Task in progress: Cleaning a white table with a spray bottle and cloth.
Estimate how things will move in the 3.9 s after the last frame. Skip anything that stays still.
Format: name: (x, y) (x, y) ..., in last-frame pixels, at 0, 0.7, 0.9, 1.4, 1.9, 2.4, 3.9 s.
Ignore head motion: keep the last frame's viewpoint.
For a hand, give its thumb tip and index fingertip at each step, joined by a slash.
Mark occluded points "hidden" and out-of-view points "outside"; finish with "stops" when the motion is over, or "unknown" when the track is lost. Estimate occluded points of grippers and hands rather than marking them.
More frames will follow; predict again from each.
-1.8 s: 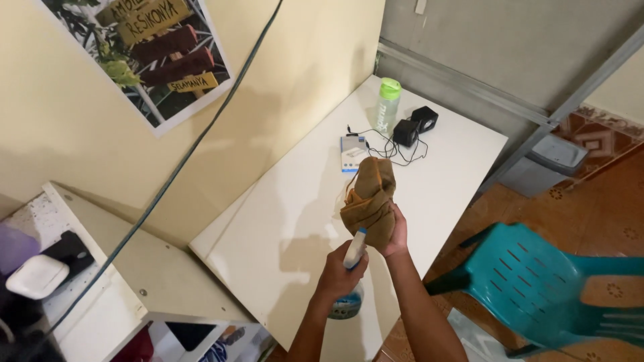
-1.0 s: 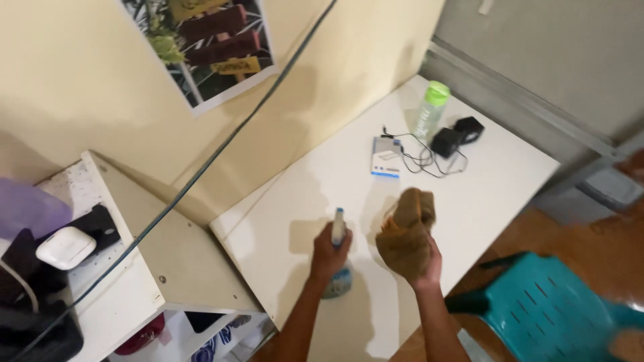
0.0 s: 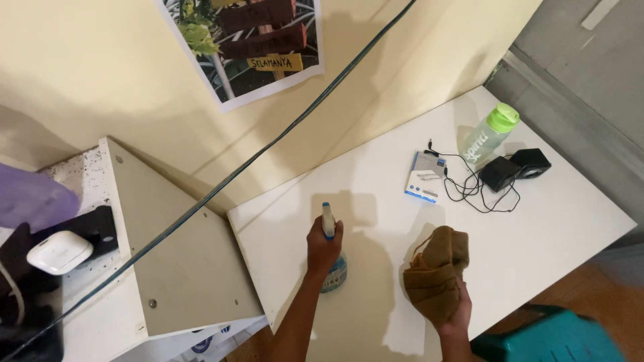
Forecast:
blue spray bottle with white trigger head: (331, 249) (308, 284) (301, 283) (299, 260) (296, 258) (293, 255) (291, 240)
brown cloth: (437, 274) (396, 213) (364, 195) (322, 176) (345, 166) (310, 173) (365, 158)
left hand: (341, 222)/(333, 221) (320, 267)/(314, 255) (312, 266)/(307, 256) (308, 245)/(303, 238) (307, 242)/(302, 236) (302, 240)/(298, 232) (298, 223)/(293, 216)
right hand: (460, 276)/(446, 262) (398, 223)/(390, 231) (365, 207)/(367, 210) (312, 186)/(315, 175) (335, 168)/(338, 156) (300, 183)/(303, 175) (357, 165)/(360, 156)

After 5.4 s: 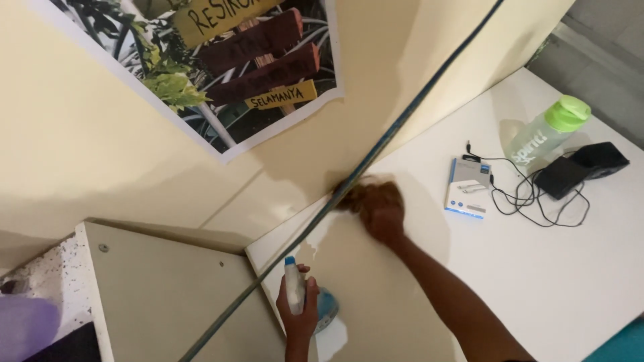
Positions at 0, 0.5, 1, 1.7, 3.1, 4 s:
blue spray bottle with white trigger head: (306, 296) (305, 297) (301, 301) (308, 291) (313, 262) (292, 292)
brown cloth: (370, 198) (374, 238) (336, 202) (393, 175) (353, 212) (349, 227)
left hand: (312, 278)/(306, 269) (308, 280)/(301, 268) (307, 285)/(299, 274) (314, 277)/(306, 267) (322, 248)/(314, 239) (301, 277)/(292, 269)
right hand: (359, 200)/(364, 192) (370, 247)/(374, 234) (333, 209)/(330, 203) (386, 183)/(389, 172) (349, 223)/(348, 208) (348, 240)/(350, 225)

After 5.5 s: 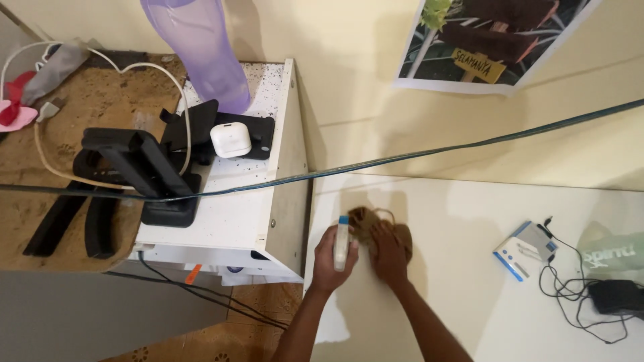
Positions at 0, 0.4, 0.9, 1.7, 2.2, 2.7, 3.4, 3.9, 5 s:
blue spray bottle with white trigger head: (342, 246) (346, 242) (347, 247) (346, 269) (340, 263) (321, 285) (301, 295) (301, 292) (240, 128)
brown cloth: (379, 230) (384, 233) (384, 237) (358, 357) stops
long dark green cable: (382, 161) (382, 161) (382, 161) (382, 161) (382, 161) (382, 161) (362, 62) (337, 16) outside
left hand: (355, 242)/(349, 229) (359, 238)/(351, 226) (360, 242)/(353, 229) (361, 268)/(353, 251) (353, 263)/(338, 243) (344, 275)/(335, 259) (322, 287)/(312, 269) (323, 283)/(309, 262) (266, 103)/(226, 74)
right hand: (373, 245)/(373, 228) (377, 245)/(377, 229) (375, 245)/(380, 227) (378, 262)/(387, 241) (336, 266)/(337, 251) (352, 259)/(343, 246) (293, 158)/(280, 147) (271, 53)/(275, 50) (247, 14)/outside

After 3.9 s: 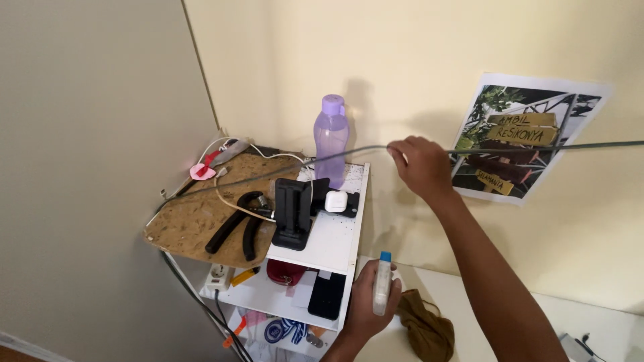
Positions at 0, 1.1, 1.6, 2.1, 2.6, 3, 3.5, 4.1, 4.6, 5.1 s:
blue spray bottle with white trigger head: (382, 286) (378, 173) (385, 169) (393, 173) (403, 194) (412, 218) (421, 249) (410, 301) (399, 305) (394, 301)
brown cloth: (426, 327) (426, 327) (426, 327) (426, 327) (426, 327) (426, 327) (426, 327) (438, 315) (429, 302) (425, 276)
long dark green cable: (404, 148) (402, 130) (398, 83) (395, 93) (405, 159) (430, 188) (444, 183) stops
left hand: (398, 280)/(390, 266) (393, 164)/(379, 151) (401, 160)/(387, 148) (410, 164)/(396, 152) (419, 187)/(408, 171) (427, 213)/(418, 198) (436, 247)/(429, 233) (423, 301)/(418, 289) (411, 305)/(407, 294) (406, 300)/(402, 292)
right hand: (391, 149)/(392, 148) (395, 131)/(397, 126) (392, 83)/(392, 82) (388, 92)/(390, 93) (399, 160)/(395, 155) (420, 190)/(421, 184) (443, 246)/(445, 238) (414, 333)/(423, 310) (414, 314)/(421, 297) (410, 288)/(416, 276)

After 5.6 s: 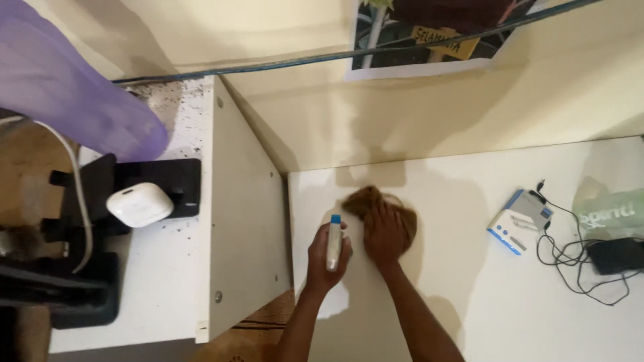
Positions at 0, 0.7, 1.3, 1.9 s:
blue spray bottle with white trigger head: (334, 244) (331, 245) (342, 254) (355, 247)
brown cloth: (379, 213) (403, 214) (404, 202) (437, 184)
left hand: (347, 240)/(344, 229) (343, 237)/(339, 226) (353, 246)/(351, 234) (367, 240)/(365, 228)
right hand: (367, 221)/(375, 204) (384, 225)/(386, 214) (377, 216)/(377, 208) (397, 189)/(395, 184)

